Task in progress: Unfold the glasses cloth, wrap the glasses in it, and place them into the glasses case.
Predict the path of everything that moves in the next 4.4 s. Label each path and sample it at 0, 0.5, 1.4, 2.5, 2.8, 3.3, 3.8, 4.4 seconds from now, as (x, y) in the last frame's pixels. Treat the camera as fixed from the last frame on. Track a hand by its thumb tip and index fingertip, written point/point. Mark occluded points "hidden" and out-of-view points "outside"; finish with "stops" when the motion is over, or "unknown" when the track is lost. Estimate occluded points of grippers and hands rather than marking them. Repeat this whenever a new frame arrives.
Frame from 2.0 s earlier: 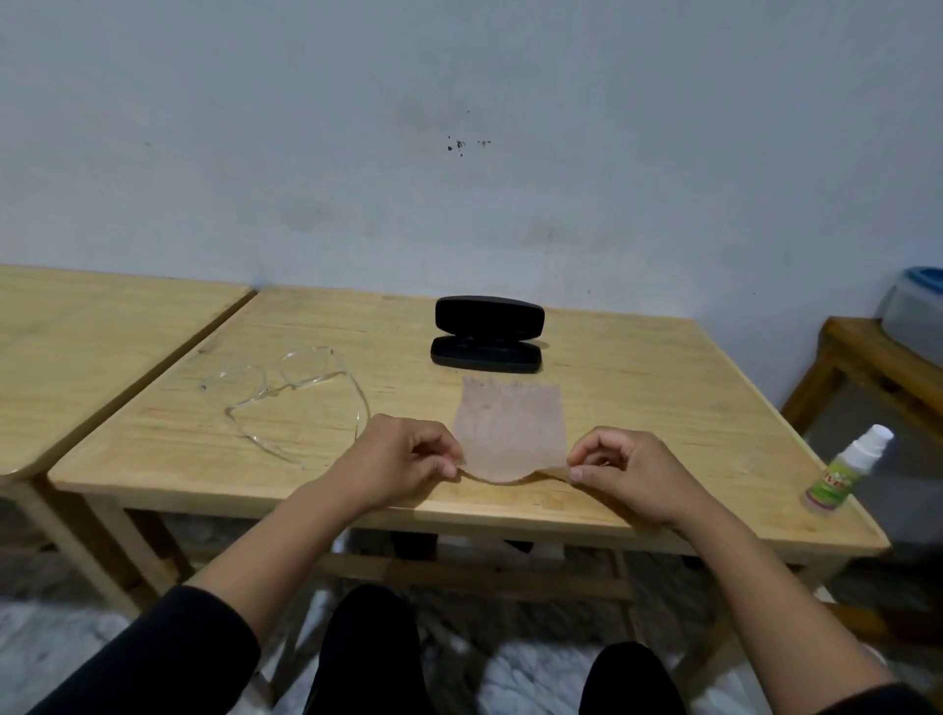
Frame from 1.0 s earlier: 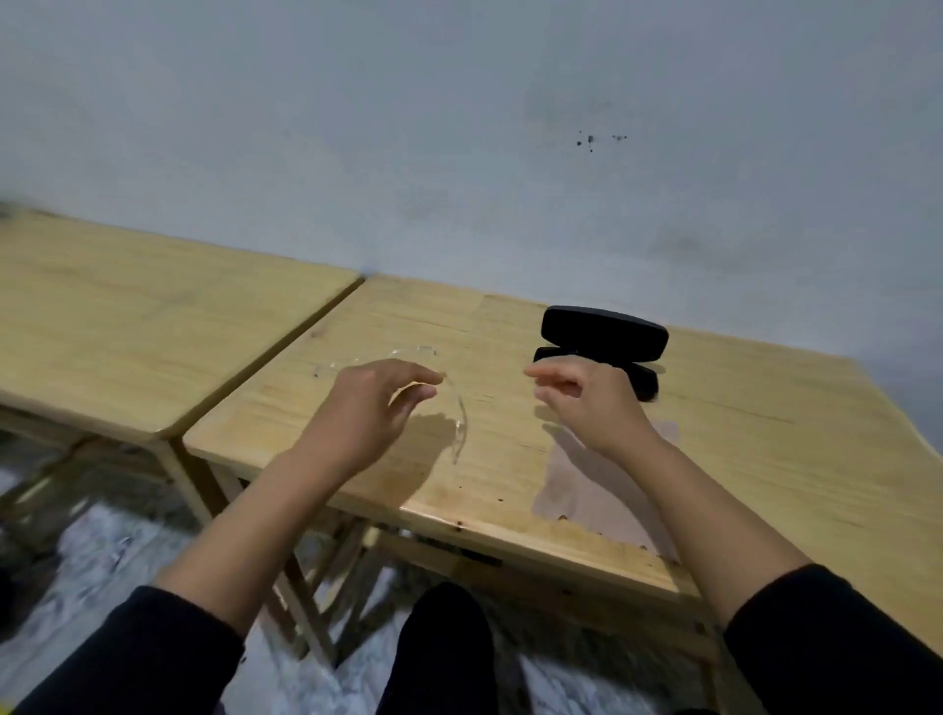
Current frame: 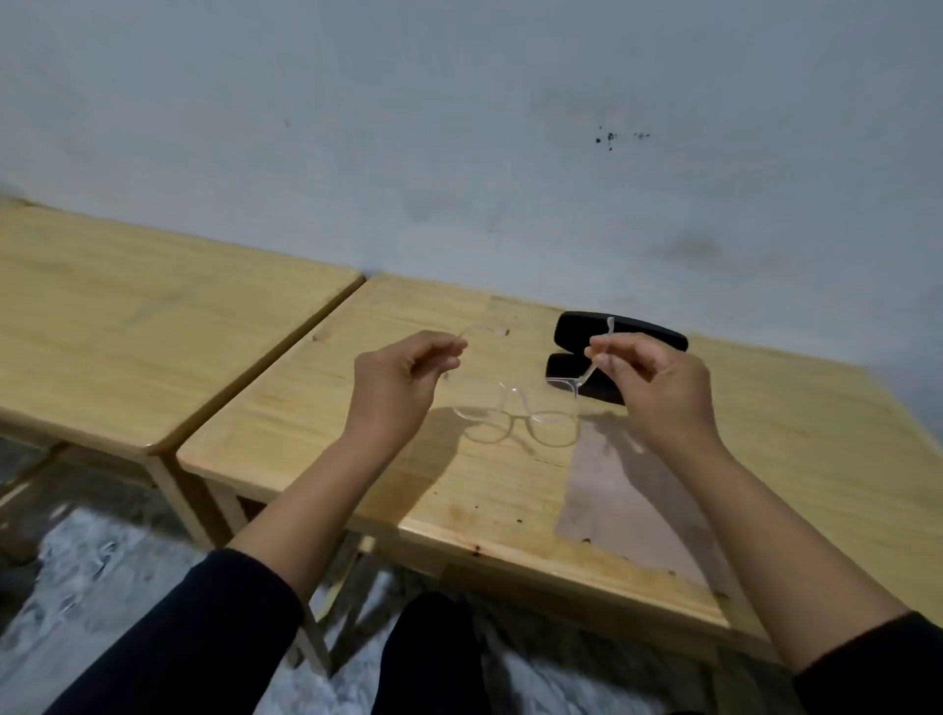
beige glasses cloth: (637, 501) (637, 501) (637, 501) (650, 466) (644, 462) (642, 463) (634, 465) (640, 474)
clear-framed glasses: (517, 416) (658, 466) (649, 453) stops
left hand: (448, 360)/(459, 342) (595, 405)/(607, 394) (577, 430)/(581, 395) (599, 434)/(593, 423) (632, 471)/(619, 477) (574, 379)/(572, 380) (600, 406)/(601, 408) (582, 389)/(597, 406)
right hand: (604, 353)/(593, 337) (752, 437)/(746, 419) (753, 494)/(761, 457) (728, 477)/(729, 452) (688, 498)/(672, 481) (757, 454)/(748, 441) (695, 442)/(695, 442) (726, 416)/(691, 431)

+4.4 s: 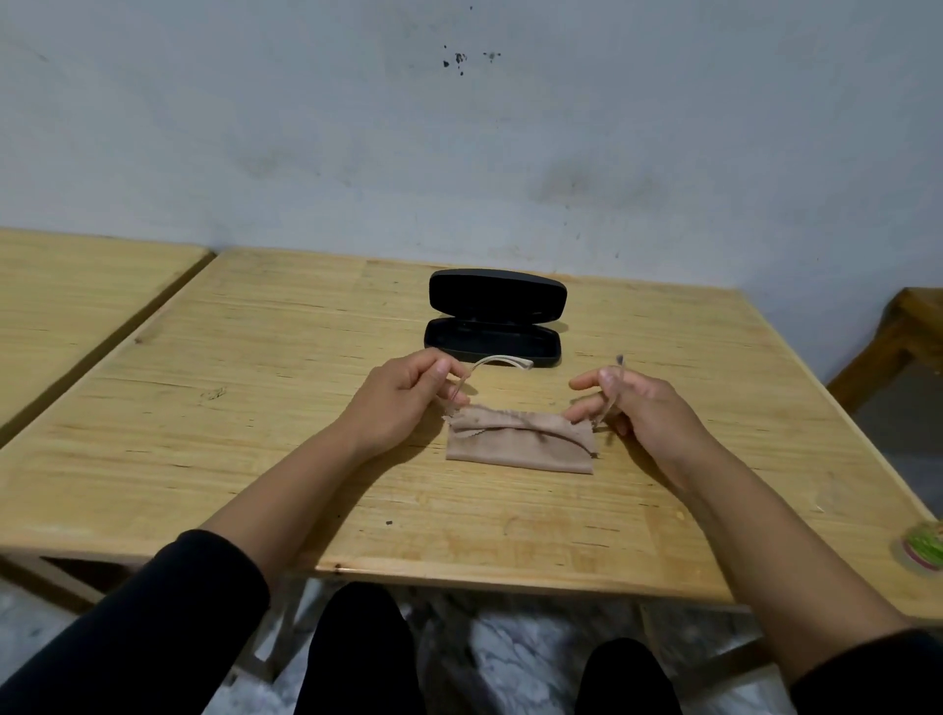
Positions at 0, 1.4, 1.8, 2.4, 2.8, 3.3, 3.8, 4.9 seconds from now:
beige glasses cloth: (520, 442) (519, 446) (519, 446) (527, 453) (522, 453) (504, 336) (497, 340) (494, 341)
clear-framed glasses: (525, 417) (523, 423) (520, 413) (529, 426) (521, 423) (505, 308) (497, 317) (494, 322)
left hand: (450, 360)/(471, 375) (432, 409)/(436, 396) (452, 394)/(462, 385) (485, 408)/(490, 394) (483, 418)/(483, 401) (458, 304)/(466, 300) (458, 310)/(466, 305) (456, 354)/(425, 305)
right hand: (600, 366)/(569, 387) (625, 427)/(624, 406) (590, 418)/(580, 403) (584, 417)/(574, 406) (564, 429)/(555, 413) (548, 310)/(542, 302) (534, 317)/(526, 313) (576, 296)/(580, 279)

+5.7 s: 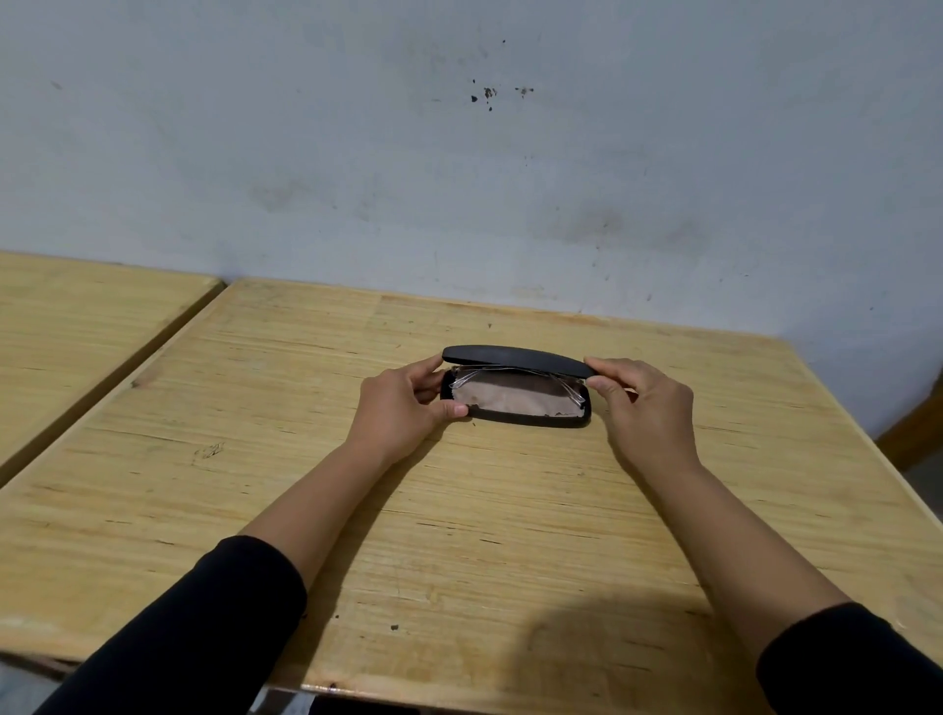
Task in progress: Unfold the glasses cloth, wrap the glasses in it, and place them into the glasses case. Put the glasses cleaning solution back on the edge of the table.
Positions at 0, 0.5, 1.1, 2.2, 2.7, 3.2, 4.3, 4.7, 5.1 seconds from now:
black glasses case: (517, 383) (515, 389) (522, 352) (522, 307) (527, 314) stops
left hand: (468, 411)/(438, 351) (465, 408)/(447, 354) (471, 361)/(454, 321) (493, 336)/(468, 299) (521, 312)/(492, 283) (841, 387)/(777, 313) outside outside outside
right hand: (596, 378)/(588, 359) (582, 412)/(584, 388) (579, 369)/(594, 343) (556, 347)/(579, 307) (596, 356)/(619, 320) outside outside outside outside

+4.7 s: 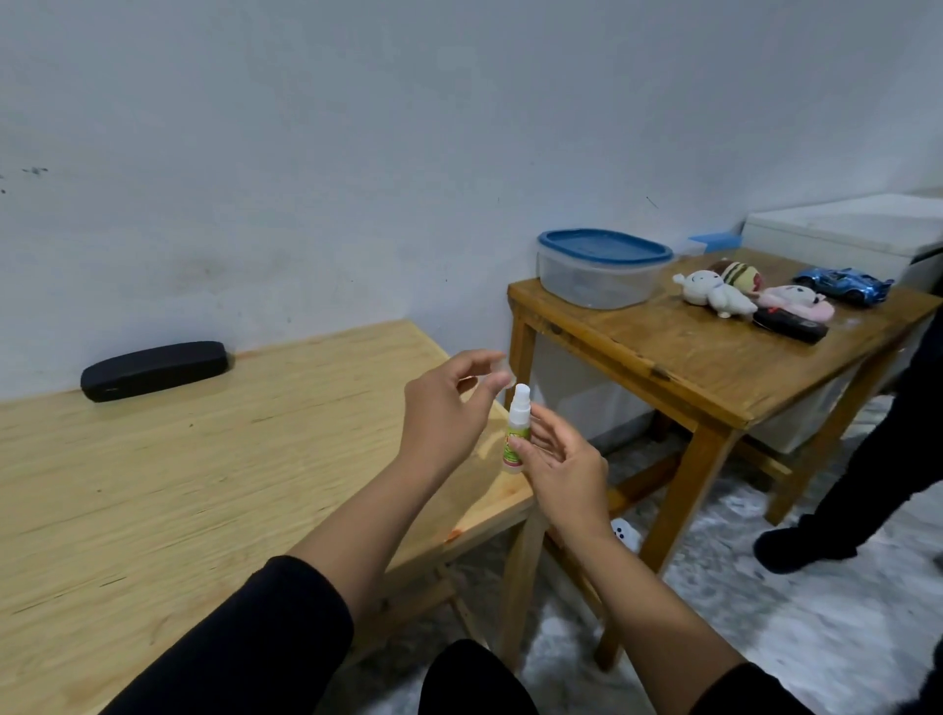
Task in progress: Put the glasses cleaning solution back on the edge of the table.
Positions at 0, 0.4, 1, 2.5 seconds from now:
small spray bottle with green label: (517, 427) (516, 427) (514, 430) (231, 324)
clear bottle cap: (502, 372) (519, 391) (518, 399) (231, 301)
left hand: (506, 371)/(504, 354) (524, 394)/(519, 360) (466, 446)/(457, 420) (194, 412)/(175, 396)
right hand: (514, 446)/(524, 403) (514, 438)/(541, 367) (510, 436)/(514, 382) (237, 328)/(224, 289)

